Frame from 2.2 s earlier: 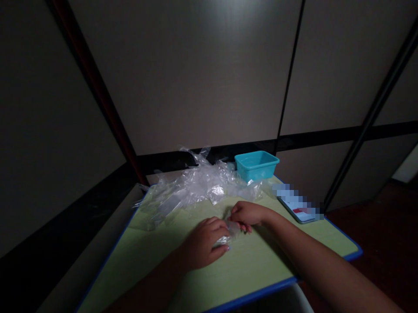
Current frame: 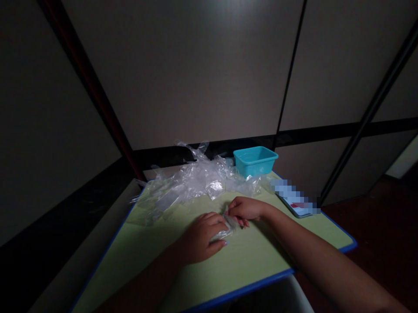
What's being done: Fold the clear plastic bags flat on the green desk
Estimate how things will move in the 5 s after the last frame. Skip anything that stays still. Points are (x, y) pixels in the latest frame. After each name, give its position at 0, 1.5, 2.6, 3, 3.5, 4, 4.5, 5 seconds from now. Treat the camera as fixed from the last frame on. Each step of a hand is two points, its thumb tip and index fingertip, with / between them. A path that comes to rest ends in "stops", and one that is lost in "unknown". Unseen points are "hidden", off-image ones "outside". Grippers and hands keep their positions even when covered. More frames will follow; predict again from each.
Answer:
left hand: (225, 245)/(231, 233) (226, 245)/(237, 232) (225, 251)/(235, 232) (225, 250)/(235, 232) (225, 250)/(233, 232) (218, 231)/(216, 234) (221, 242)/(229, 228) (221, 244)/(230, 229)
right hand: (229, 217)/(235, 222) (223, 216)/(230, 224) (222, 215)/(230, 224) (218, 214)/(229, 228) (219, 208)/(226, 220) (223, 217)/(227, 217) (232, 216)/(225, 215) (235, 215)/(235, 221)

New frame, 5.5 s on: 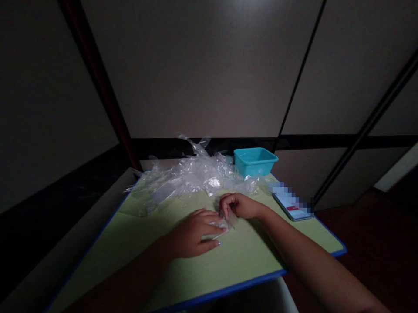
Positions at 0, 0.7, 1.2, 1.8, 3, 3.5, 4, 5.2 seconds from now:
left hand: (219, 246)/(228, 233) (220, 248)/(230, 232) (220, 249)/(231, 234) (220, 250)/(230, 236) (210, 209)/(210, 219) (212, 212)/(208, 219) (207, 212)/(206, 217) (213, 223)/(212, 218)
right hand: (234, 213)/(228, 218) (226, 219)/(219, 213) (227, 222)/(221, 212) (224, 220)/(222, 215) (222, 218)/(223, 216) (217, 217)/(219, 216) stops

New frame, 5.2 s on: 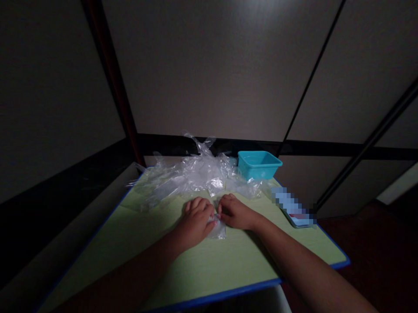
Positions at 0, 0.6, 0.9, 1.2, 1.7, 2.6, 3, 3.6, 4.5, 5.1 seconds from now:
small folded clear plastic bag: (217, 229) (217, 225) (216, 225) (214, 225) (212, 221) (206, 223) (204, 228) (205, 227) (206, 225) (203, 224)
left hand: (214, 224)/(213, 218) (222, 234)/(214, 219) (218, 236)/(213, 221) (216, 236)/(211, 219) (216, 236)/(207, 219) (206, 212)/(207, 203) (187, 193)/(196, 185) (204, 212)/(215, 201) (201, 215)/(198, 194) (202, 234)/(199, 196)
right hand: (221, 217)/(221, 215) (226, 223)/(225, 223) (221, 232)/(227, 224) (223, 241)/(226, 224) (219, 230)/(218, 211) (203, 259)/(193, 229) (198, 231)/(192, 204) (178, 238)/(173, 208) (211, 216)/(207, 195) (206, 228)/(201, 200)

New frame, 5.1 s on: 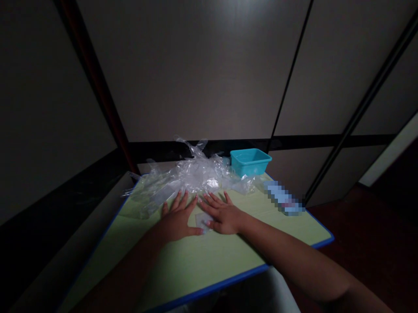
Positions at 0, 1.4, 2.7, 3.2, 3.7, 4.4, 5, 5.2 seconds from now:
left hand: (202, 232)/(196, 198) (208, 230)/(200, 194) (208, 236)/(201, 193) (208, 237)/(200, 192) (209, 236)/(200, 192) (207, 224)/(199, 192) (202, 223)/(192, 190) (201, 224)/(193, 190)
right hand: (206, 226)/(199, 200) (213, 227)/(205, 198) (213, 211)/(205, 196) (207, 231)/(198, 225) (205, 222)/(198, 211) (207, 235)/(198, 222) (209, 232)/(202, 211) (208, 231)/(204, 207)

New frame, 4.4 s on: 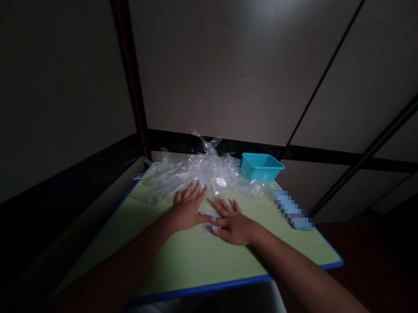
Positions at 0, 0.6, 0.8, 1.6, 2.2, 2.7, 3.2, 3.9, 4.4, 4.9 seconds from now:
left hand: (211, 221)/(207, 188) (206, 219)/(201, 185) (205, 220)/(201, 185) (207, 224)/(205, 188) (207, 233)/(205, 192) (206, 233)/(209, 195) (206, 233)/(208, 193) (210, 219)/(212, 201) (215, 218)/(213, 195) (217, 220)/(215, 190)
right hand: (212, 232)/(203, 217) (214, 230)/(209, 207) (214, 229)/(211, 204) (214, 222)/(212, 199) (217, 224)/(212, 200) (219, 219)/(218, 196) (216, 218)/(218, 195) (218, 217)/(218, 194) (209, 231)/(213, 197) (208, 233)/(212, 197)

